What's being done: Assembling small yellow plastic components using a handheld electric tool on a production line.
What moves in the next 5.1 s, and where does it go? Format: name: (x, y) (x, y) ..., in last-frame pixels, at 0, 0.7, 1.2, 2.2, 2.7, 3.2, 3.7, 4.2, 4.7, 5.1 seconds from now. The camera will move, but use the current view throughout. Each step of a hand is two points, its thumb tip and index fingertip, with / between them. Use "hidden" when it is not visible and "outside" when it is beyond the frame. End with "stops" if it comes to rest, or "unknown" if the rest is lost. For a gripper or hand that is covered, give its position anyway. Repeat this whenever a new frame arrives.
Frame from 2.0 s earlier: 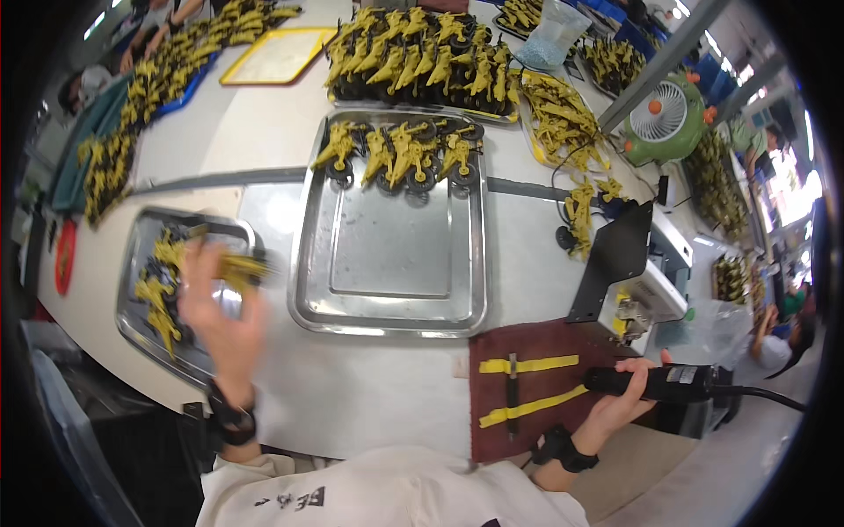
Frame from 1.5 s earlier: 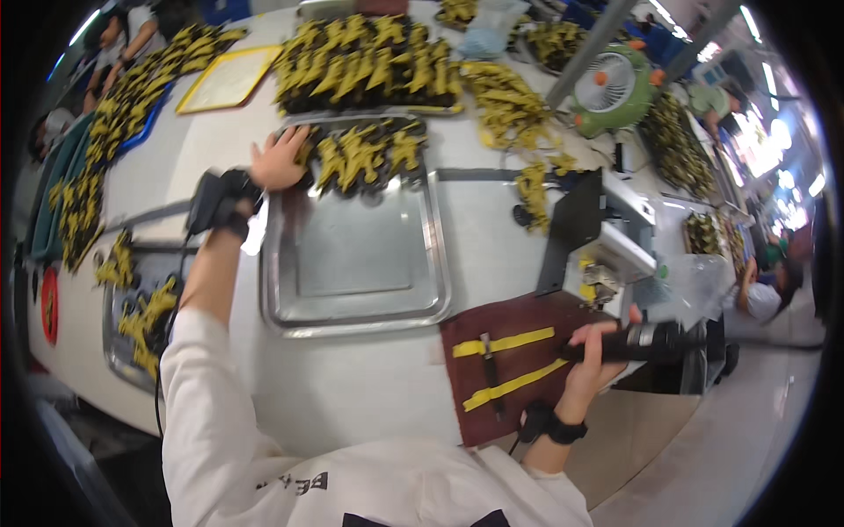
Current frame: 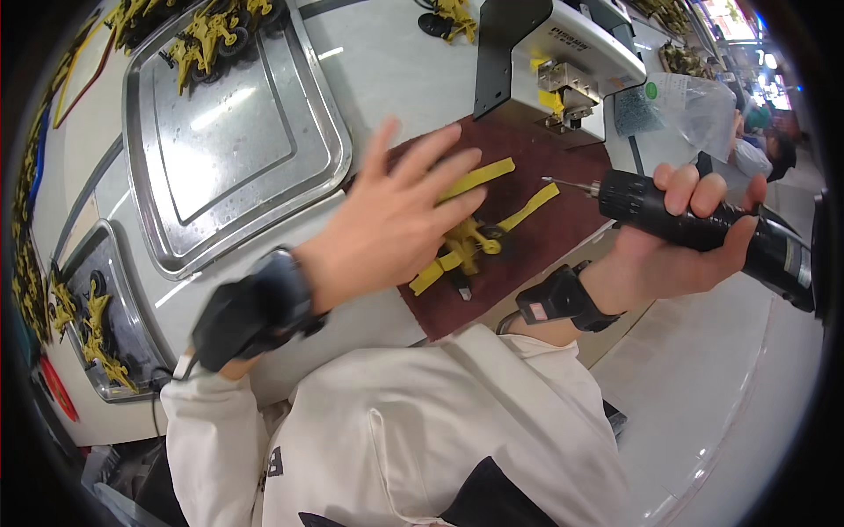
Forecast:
black electric screwdriver: (699, 221) (675, 244) (646, 245) (695, 92) (637, 211) (629, 213) (614, 179) (708, 280) (670, 177) (620, 128)
yellow toy motorcycle: (462, 237) (463, 221) stops
left hand: (425, 230)/(479, 180) (457, 277)/(480, 207) (459, 278)/(478, 198) (460, 272)/(476, 201) (461, 271)/(472, 208) (464, 270)/(475, 210) (465, 273)/(472, 217) (466, 275)/(478, 207) (468, 275)/(479, 205) (465, 281)/(480, 205)
right hand: (752, 250)/(757, 184) (709, 265)/(728, 165) (621, 240)/(670, 147) (673, 54)/(699, 41) (568, 193)/(666, 96) (550, 192)/(616, 109) (511, 155)/(588, 82) (715, 231)/(732, 168) (611, 131)/(666, 76) (548, 104)/(604, 59)

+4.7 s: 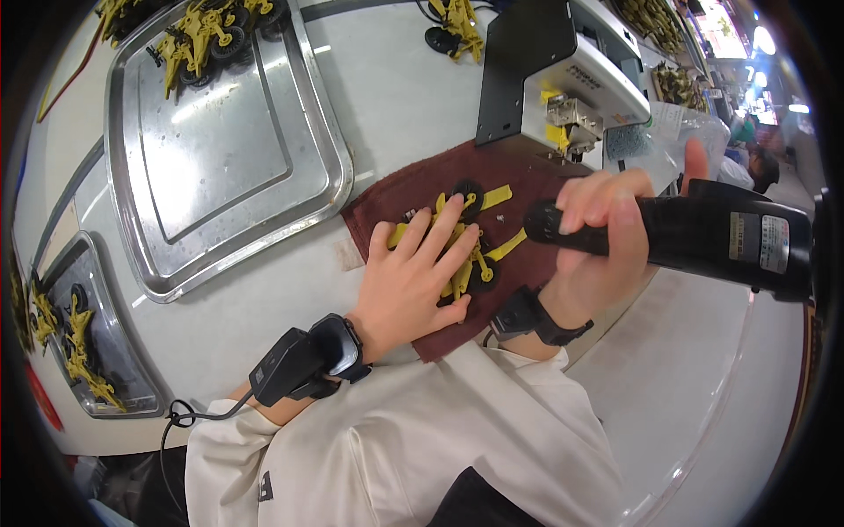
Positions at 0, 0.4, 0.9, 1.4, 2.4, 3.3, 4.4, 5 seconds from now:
black electric screwdriver: (673, 233) (630, 179) (639, 196) (685, 253) (629, 318) (697, 180) (635, 330) (630, 241)
yellow toy motorcycle: (462, 244) (459, 241) (458, 239) (458, 241) (460, 240) (456, 240) (462, 246) (75, 325)
right hand: (627, 188)/(680, 131) (566, 150)/(620, 104) (575, 170)/(612, 122) (650, 225)/(699, 166) (578, 284)/(645, 248) (647, 141)/(678, 119) (625, 329)/(679, 270) (626, 225)/(638, 198)

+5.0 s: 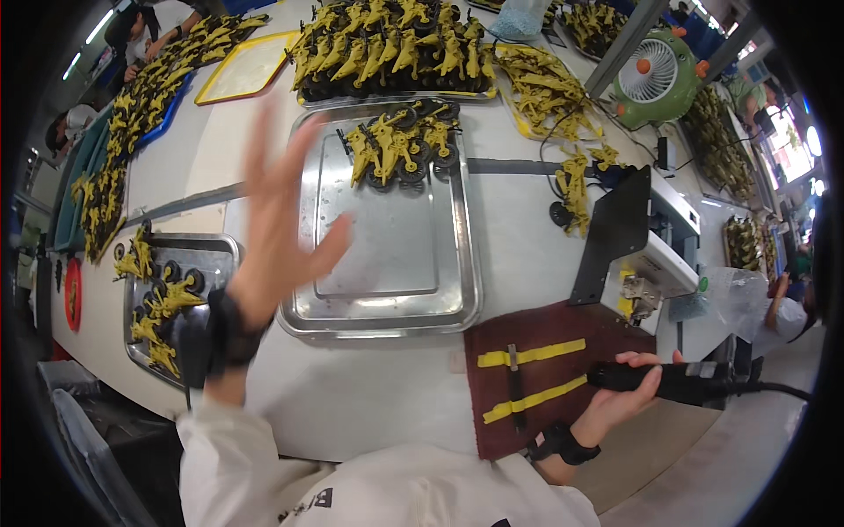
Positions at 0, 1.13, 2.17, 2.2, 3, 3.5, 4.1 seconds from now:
black electric screwdriver: (662, 381) (657, 423) (722, 373) (729, 360) (717, 310) (642, 395) (677, 402)
yellow toy motorcycle: (360, 153) (534, 367) stops
left hand: (336, 215)/(309, 120) (527, 403)/(540, 338) (529, 407)/(545, 360) stops
right hand: (660, 368)/(675, 346) (657, 468)/(695, 367) (731, 391)/(742, 322) (754, 375)/(761, 314) (707, 290)/(717, 266) (620, 429)/(671, 320) (696, 432)/(711, 359)

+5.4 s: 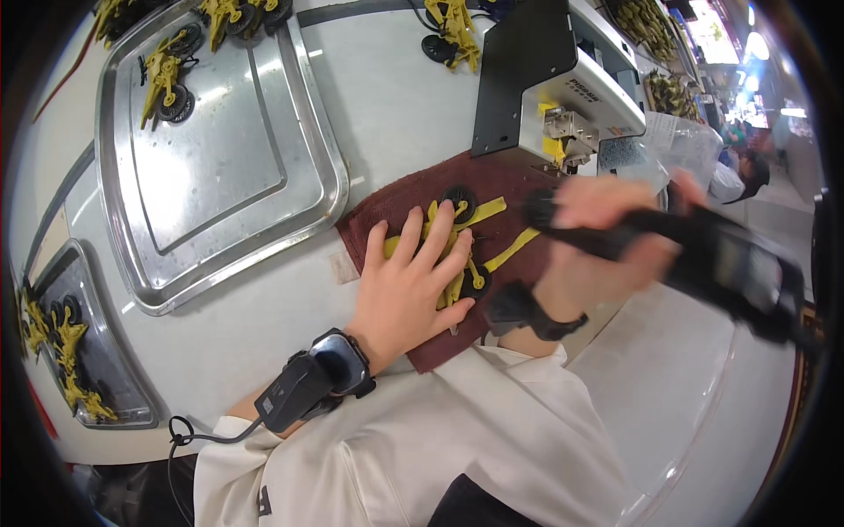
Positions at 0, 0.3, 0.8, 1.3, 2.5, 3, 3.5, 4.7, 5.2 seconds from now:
black electric screwdriver: (666, 248) (703, 173) (630, 358) (616, 336) (580, 381) (660, 308) (620, 273) (672, 285) (665, 292)
yellow toy motorcycle: (455, 253) (453, 255) (455, 253) (452, 251) (448, 254) (77, 282) (59, 317) stops
yellow toy motorcycle: (164, 78) (164, 78) (164, 78) (164, 78) (164, 78) (164, 78) (156, 75) (447, 257) (454, 255)
left hand: (460, 297)/(467, 229) (460, 302)/(466, 238) (458, 299)/(468, 236) (456, 301)/(467, 235) (451, 302)/(468, 235) (101, 286)/(48, 287) (161, 91)/(155, 11) (460, 298)/(464, 227) (461, 305)/(467, 233)
right hand: (667, 252)/(685, 161) (705, 134)/(714, 117) (615, 389)/(664, 294) (552, 334)/(619, 277) (496, 372)/(572, 318) (683, 308)/(699, 257) (602, 250)/(631, 220) (673, 261)/(693, 234) (675, 277)/(689, 244)

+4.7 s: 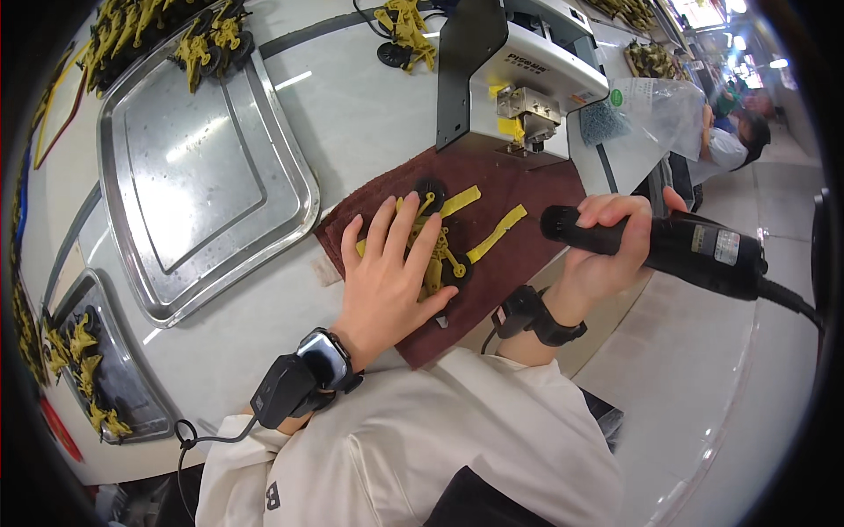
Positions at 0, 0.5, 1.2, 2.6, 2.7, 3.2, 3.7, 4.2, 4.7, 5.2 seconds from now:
black electric screwdriver: (655, 244) (648, 253) (751, 161) (588, 249) (599, 247) (598, 252) (591, 257) (579, 243) (662, 125) (567, 260)
right hand: (648, 216)/(672, 185) (654, 233)/(670, 197) (775, 128)/(776, 117) (540, 243)/(575, 151) (543, 237)/(595, 165) (566, 249)/(601, 169) (582, 276)/(613, 177) (513, 255)/(569, 179) (628, 83)/(653, 70) (514, 252)/(567, 153)

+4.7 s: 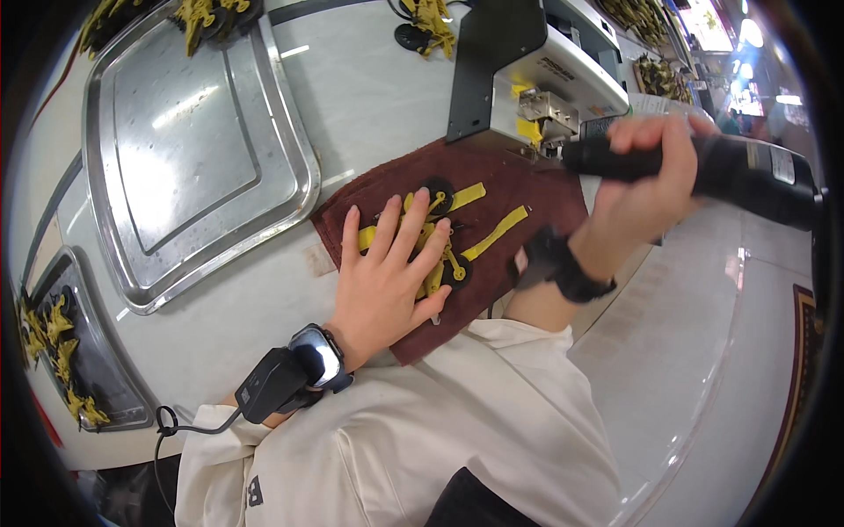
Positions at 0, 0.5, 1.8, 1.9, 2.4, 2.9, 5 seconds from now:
black electric screwdriver: (692, 165) (605, 290) (629, 221) (626, 216) (742, 134) (701, 176) (617, 322)
right hand: (671, 119)/(692, 109) (556, 275)/(617, 183) (592, 185)/(635, 131) (584, 179)/(629, 129) (731, 77)/(751, 98) (694, 135)/(715, 126) (577, 302)/(636, 252)

